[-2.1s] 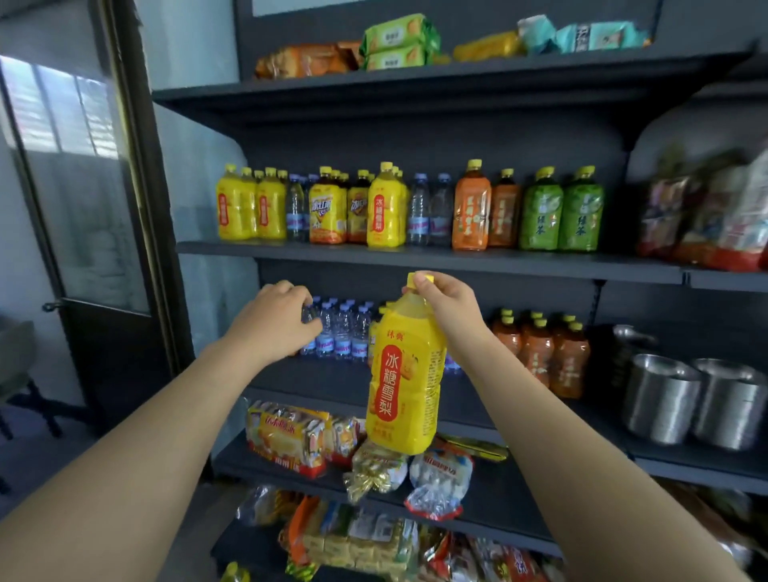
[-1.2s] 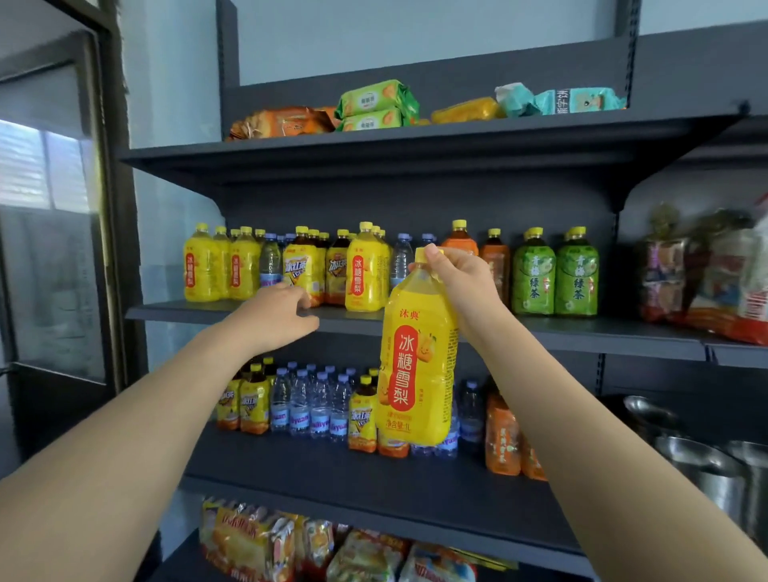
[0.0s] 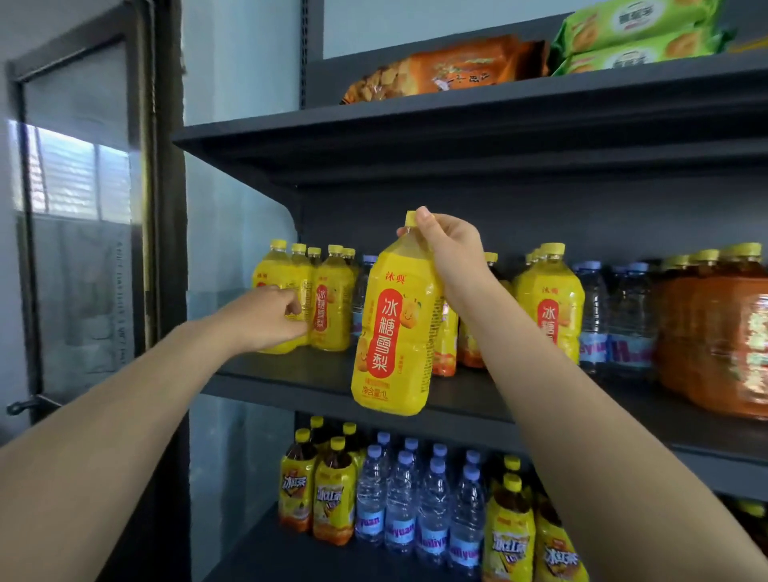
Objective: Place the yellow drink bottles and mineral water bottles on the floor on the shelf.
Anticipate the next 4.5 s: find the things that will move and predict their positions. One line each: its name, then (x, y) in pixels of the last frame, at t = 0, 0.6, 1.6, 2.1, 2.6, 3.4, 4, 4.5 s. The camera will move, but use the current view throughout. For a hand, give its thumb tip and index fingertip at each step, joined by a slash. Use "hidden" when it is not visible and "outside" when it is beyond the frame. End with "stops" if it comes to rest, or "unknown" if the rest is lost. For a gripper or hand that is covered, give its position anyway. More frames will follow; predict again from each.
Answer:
yellow pear drink bottle with red label: (397, 322) (342, 308) (324, 307) (322, 306) (321, 304) (319, 312) stops
left hand: (309, 319)/(303, 304) (293, 325)/(290, 316) (287, 317)/(289, 312) (287, 322)/(288, 317) (287, 323)/(288, 318) (280, 347)/(278, 344) (260, 432)/(246, 414) outside/(215, 572)
right hand: (416, 206)/(405, 220) (338, 222)/(339, 231) (309, 256)/(340, 253) (306, 297)/(338, 263) (309, 303)/(340, 261) (321, 334)/(340, 304) (374, 410)/(387, 372) (386, 566)/(392, 495)

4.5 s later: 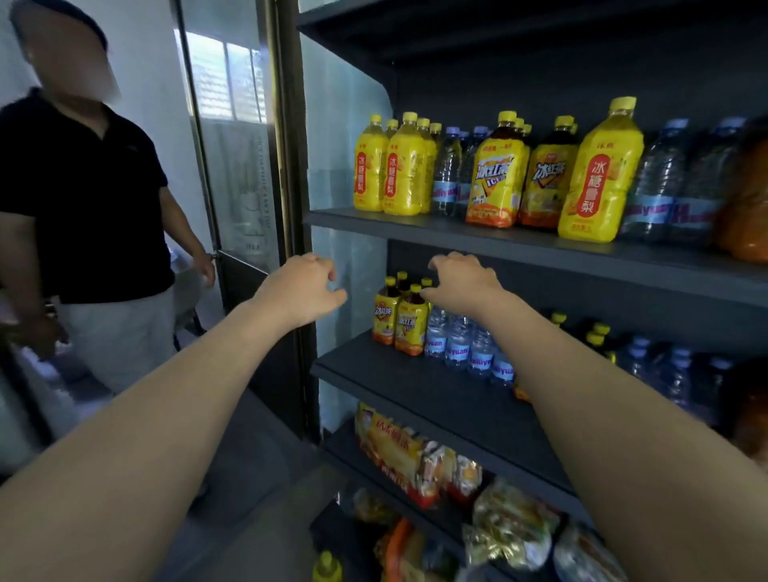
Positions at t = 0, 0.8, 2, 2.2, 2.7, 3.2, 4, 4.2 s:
left hand: (345, 286)/(335, 272) (474, 445)/(453, 421) (466, 526)/(438, 519) (450, 542)/(427, 540) outside outside outside outside
right hand: (420, 290)/(431, 266) (542, 460)/(545, 416) (473, 512)/(463, 487) (460, 529)/(449, 508) (427, 574)/(415, 564) outside outside outside

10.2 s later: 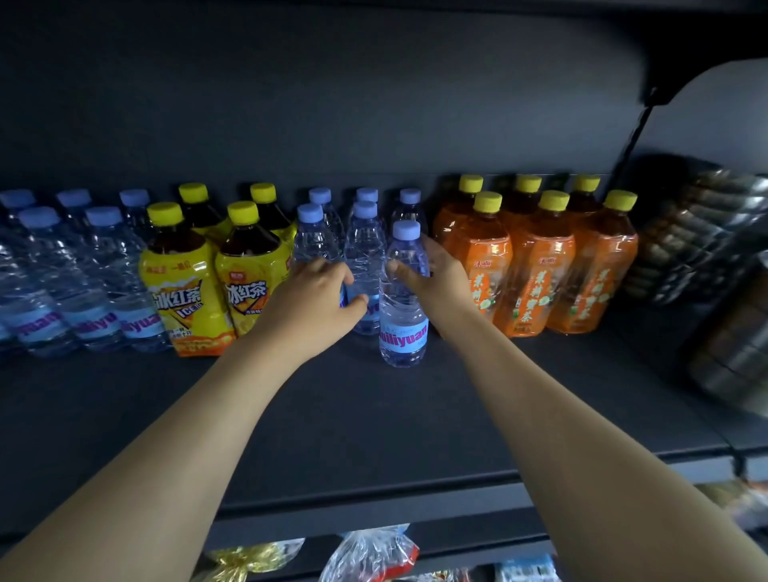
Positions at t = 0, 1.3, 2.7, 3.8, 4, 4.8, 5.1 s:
clear mineral water bottle with blue cap: (404, 298) (409, 272) (413, 266) (413, 266) (413, 266) hidden hidden
left hand: (365, 291)/(348, 277) (358, 299)/(344, 283) (313, 303)/(299, 284) unknown
right hand: (390, 257)/(405, 239) (403, 275)/(428, 256) (395, 311)/(409, 302) outside/(397, 362) unknown

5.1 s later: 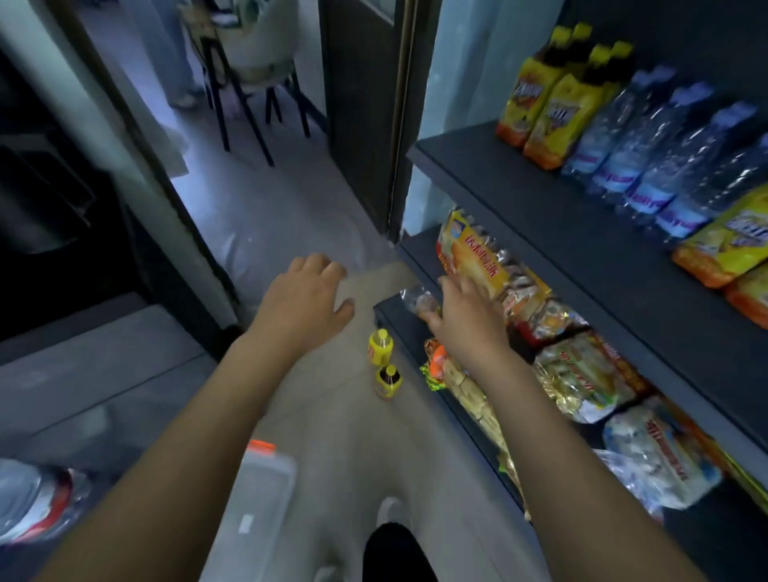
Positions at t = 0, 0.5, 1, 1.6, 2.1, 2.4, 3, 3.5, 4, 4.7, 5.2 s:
iced tea bottle with yellow-orange label: (388, 382) (388, 382) (388, 382) (388, 382) (386, 380) (385, 380) (386, 364) (412, 326) (488, 267) outside outside
left hand: (352, 297)/(340, 269) (369, 323)/(359, 310) (366, 354)/(360, 341) (367, 364)/(365, 352) (369, 364)/(367, 352) (368, 366)/(366, 355) (368, 347)/(365, 337) (380, 295)/(375, 278) (431, 187)/(428, 154) outside unknown
right hand: (427, 307)/(441, 279) (421, 326)/(427, 309) (391, 369)/(399, 355) (386, 372)/(393, 358) (384, 371)/(390, 365) (384, 369)/(386, 365) (391, 348)/(392, 345) (419, 297)/(421, 292) (525, 188)/(530, 178) unknown

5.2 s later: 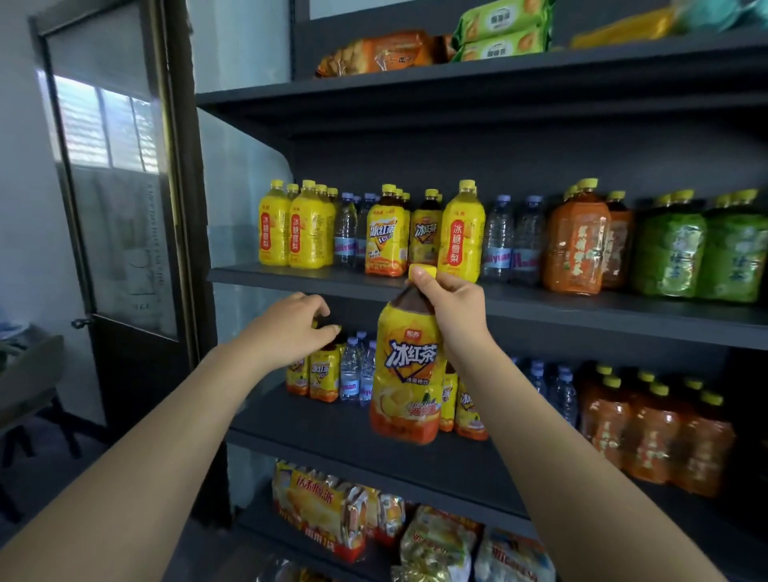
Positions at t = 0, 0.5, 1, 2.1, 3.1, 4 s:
iced tea bottle with yellow-orange label: (409, 360) (441, 287) (417, 230) (413, 236) stops
left hand: (341, 323)/(331, 309) (384, 265)/(374, 256) (384, 237)/(379, 237) (397, 248)/(395, 244) (383, 248)/(382, 246) (380, 254)/(378, 252)
right hand: (414, 269)/(410, 275) (446, 197)/(448, 211) (426, 161)/(432, 173) (411, 194)/(427, 193) (409, 228)/(433, 194) (409, 237)/(431, 197)

